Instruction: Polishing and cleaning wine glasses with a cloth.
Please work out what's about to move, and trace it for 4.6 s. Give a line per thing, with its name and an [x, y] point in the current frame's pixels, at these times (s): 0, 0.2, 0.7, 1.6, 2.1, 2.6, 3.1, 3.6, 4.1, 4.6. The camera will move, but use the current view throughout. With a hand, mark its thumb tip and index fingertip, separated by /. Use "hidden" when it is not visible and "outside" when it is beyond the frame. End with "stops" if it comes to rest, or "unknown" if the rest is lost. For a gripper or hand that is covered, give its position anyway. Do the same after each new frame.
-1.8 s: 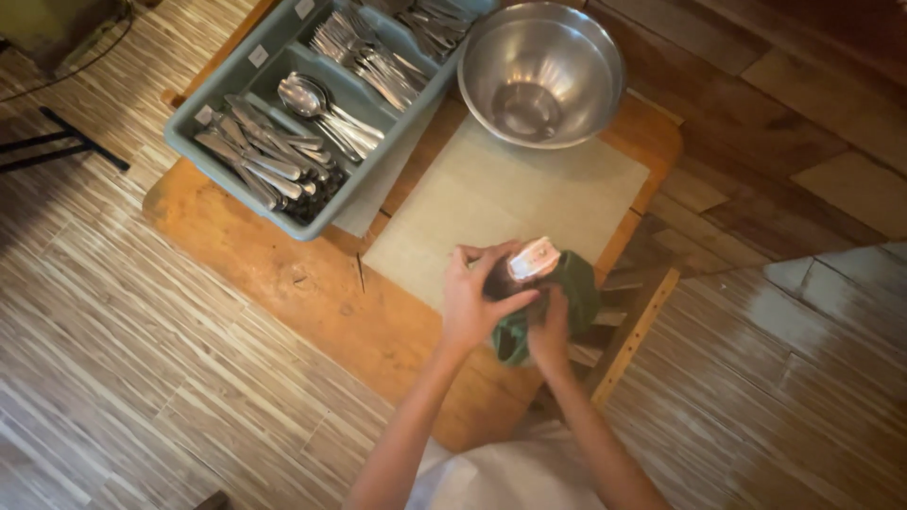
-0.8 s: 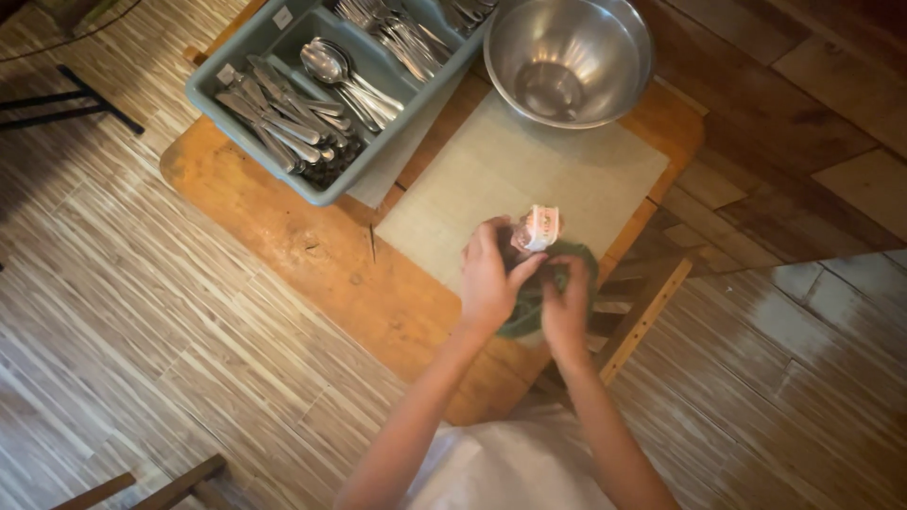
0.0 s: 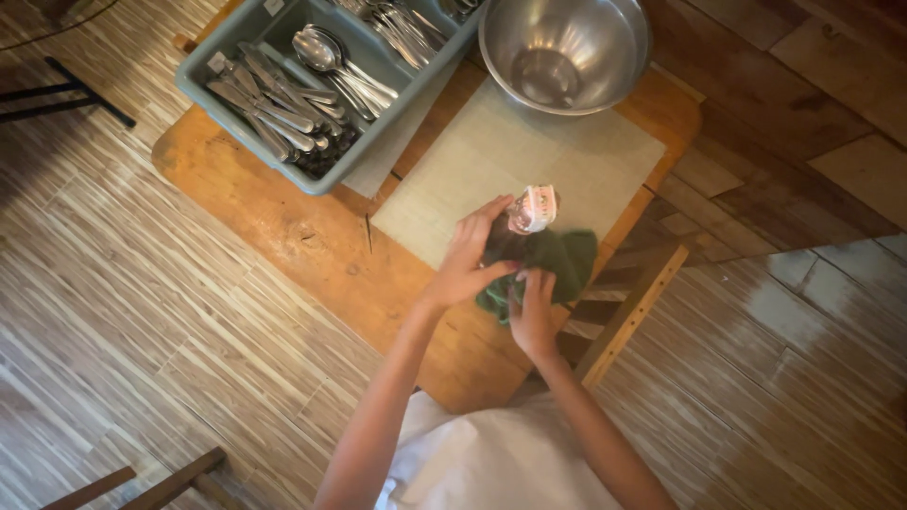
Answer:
dark sparkling wine bottle with pink foil: [512, 231] [509, 235] [503, 230] [505, 236] [505, 237] [522, 239] [540, 260] [759, 248] outside outside
green cloth: [546, 266] [538, 275] [541, 262] [543, 267] [543, 271] [519, 293] stops
left hand: [519, 266]/[508, 199] [523, 267]/[496, 206] [507, 254]/[485, 205] [516, 259]/[472, 229] [520, 255]/[471, 225] [531, 236]/[514, 210] [565, 253]/[537, 218] [824, 255]/[788, 208] outside/[880, 168] outside
right hand: [514, 291]/[523, 276] [527, 273]/[538, 266] [512, 278]/[529, 270] [519, 271]/[537, 263] [495, 301]/[513, 270] [524, 281]/[542, 226] [516, 302]/[534, 249] [659, 290]/[692, 249] [890, 239]/outside outside

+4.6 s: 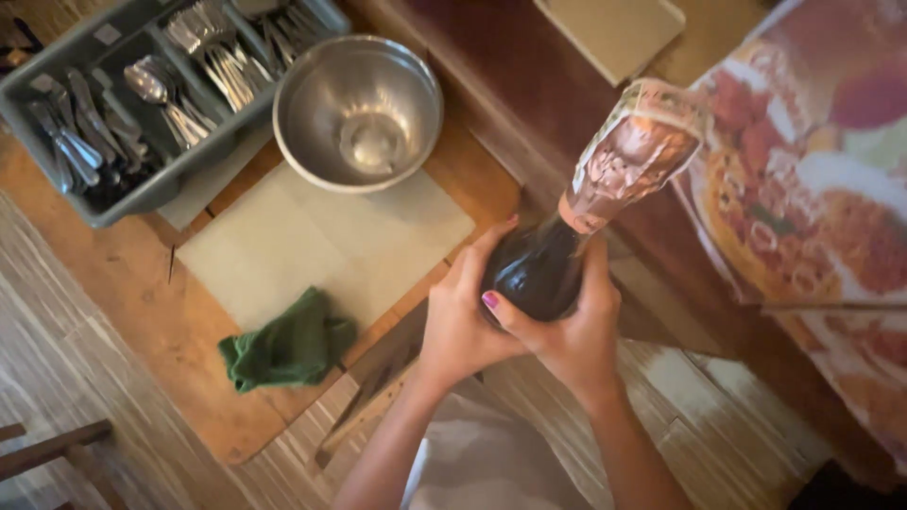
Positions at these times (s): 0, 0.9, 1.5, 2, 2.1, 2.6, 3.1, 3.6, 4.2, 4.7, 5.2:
dark sparkling wine bottle with pink foil: [556, 246] [592, 64] [595, 67] [589, 61] [589, 60] [593, 45] [593, 52] [575, 20] [575, 20] hidden hidden
left hand: [538, 309]/[506, 219] [555, 27]/outside [565, 2]/outside [590, 45]/outside [590, 41]/outside [585, 24]/outside [545, 73]/[506, 32] [539, 89]/[531, 67] [501, 245]/[504, 226] [434, 393]/[428, 381] [343, 446]/[346, 431]
right hand: [493, 294]/[555, 228] [522, 35]/outside [526, 13]/outside [529, 17]/outside [526, 32]/outside [529, 37]/outside [540, 47]/outside [530, 78]/[591, 19] [486, 251]/[504, 200] [404, 420]/[416, 374] [308, 473]/[324, 429]

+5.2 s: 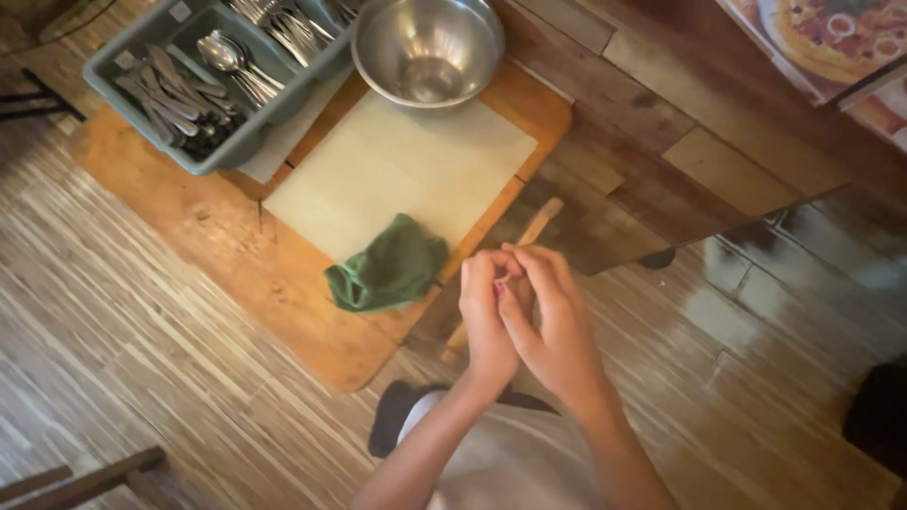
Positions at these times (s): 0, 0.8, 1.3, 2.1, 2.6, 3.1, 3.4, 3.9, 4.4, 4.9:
green cloth: [387, 268] [387, 268] [387, 268] [412, 232] [447, 246] [473, 325] [552, 377] [813, 492] outside outside
left hand: [516, 280]/[513, 269] [272, 323]/[263, 310] [352, 282]/[329, 259] [394, 256]/[387, 233] [410, 261]/[416, 238] [432, 317]/[445, 307] [529, 366]/[537, 357] [801, 473]/[794, 472] outside outside
right hand: [503, 289]/[510, 248] [233, 336]/[245, 290] [320, 291]/[324, 250] [420, 274]/[414, 200] [448, 286]/[480, 204] [477, 339]/[513, 301] [569, 399]/[610, 370] outside outside outside

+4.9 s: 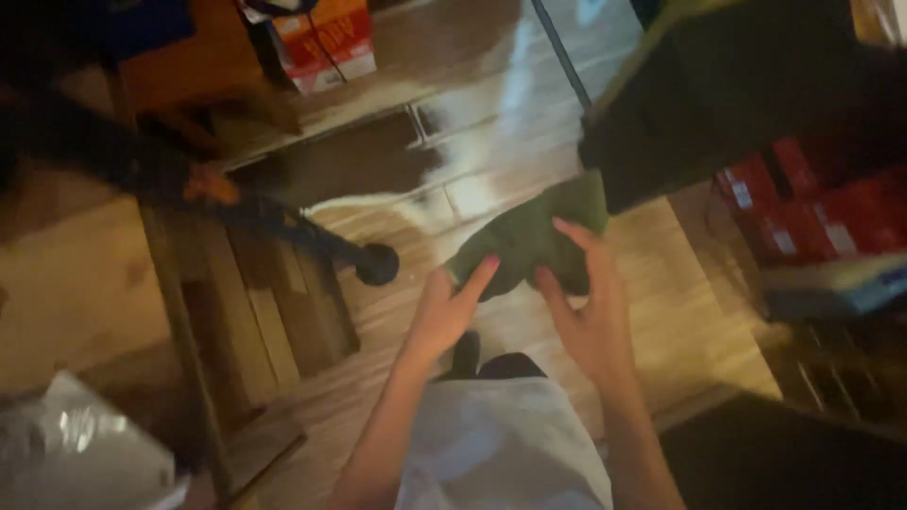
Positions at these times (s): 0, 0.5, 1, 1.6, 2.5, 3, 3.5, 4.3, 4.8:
green cloth: [531, 241] outside outside outside outside outside outside outside outside
left hand: [494, 264]/[494, 270] [450, 41]/[451, 39] outside outside outside outside outside outside outside
right hand: [541, 273]/[559, 225] [470, 20]/outside outside outside outside outside outside outside outside

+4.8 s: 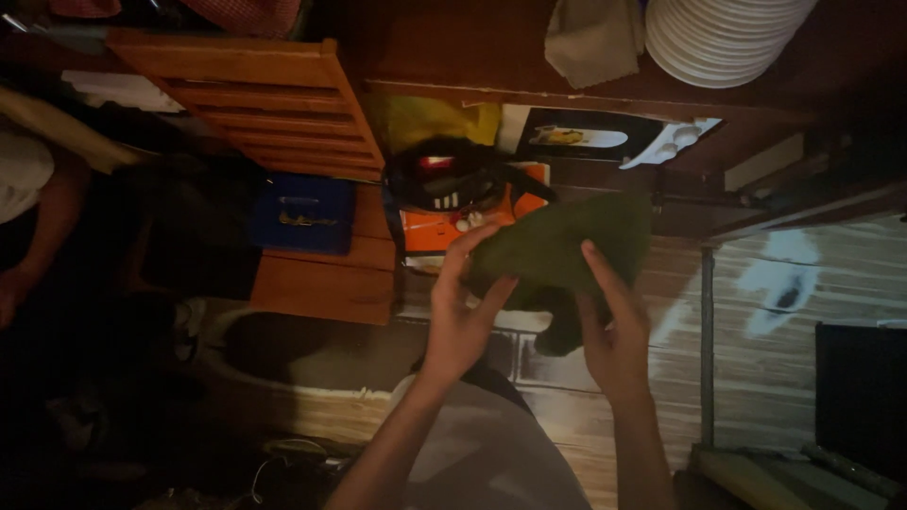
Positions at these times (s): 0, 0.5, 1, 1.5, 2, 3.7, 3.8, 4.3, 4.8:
green cloth: [563, 259] [540, 242] [421, 178] [367, 140] [503, 112] outside outside outside outside
left hand: [514, 278]/[496, 228] [474, 252]/[463, 205] [372, 206]/[331, 134] [321, 160]/[321, 113] [436, 89]/[431, 74] outside outside outside outside
right hand: [576, 294]/[591, 248] [562, 270]/[577, 224] [442, 213]/[457, 171] [392, 165]/[399, 147] [538, 89]/[553, 103] outside outside unknown

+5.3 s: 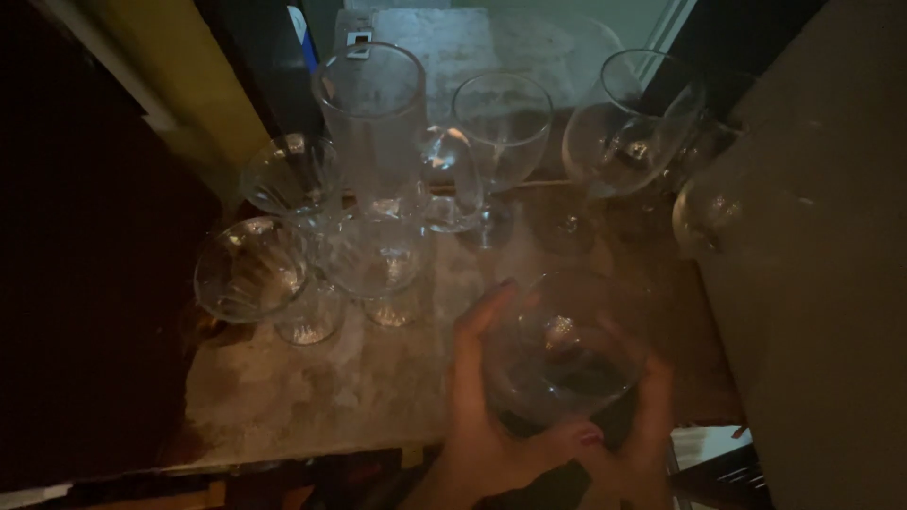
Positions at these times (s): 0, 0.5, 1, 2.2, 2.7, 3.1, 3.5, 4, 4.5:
green cloth: [570, 418] [555, 482] outside outside [599, 479] [572, 457] [577, 439] [546, 447] [542, 497]
clear round wine glass: [563, 351] [546, 389] outside outside [524, 448] [509, 398] [503, 399] [487, 389] [496, 423]
left hand: [589, 431]/[507, 287] [586, 494]/[498, 331] outside/[477, 484] outside outside/[489, 406] [520, 460]/[473, 364] [502, 455]/[468, 365] [466, 421]/[450, 359] [511, 484]/[459, 387]
right hand: [566, 420]/[618, 330] [567, 452]/[610, 363] outside outside [628, 426]/[648, 392] [604, 383]/[605, 348] [625, 389]/[639, 354] [572, 393]/[593, 354] [578, 415]/[587, 370]

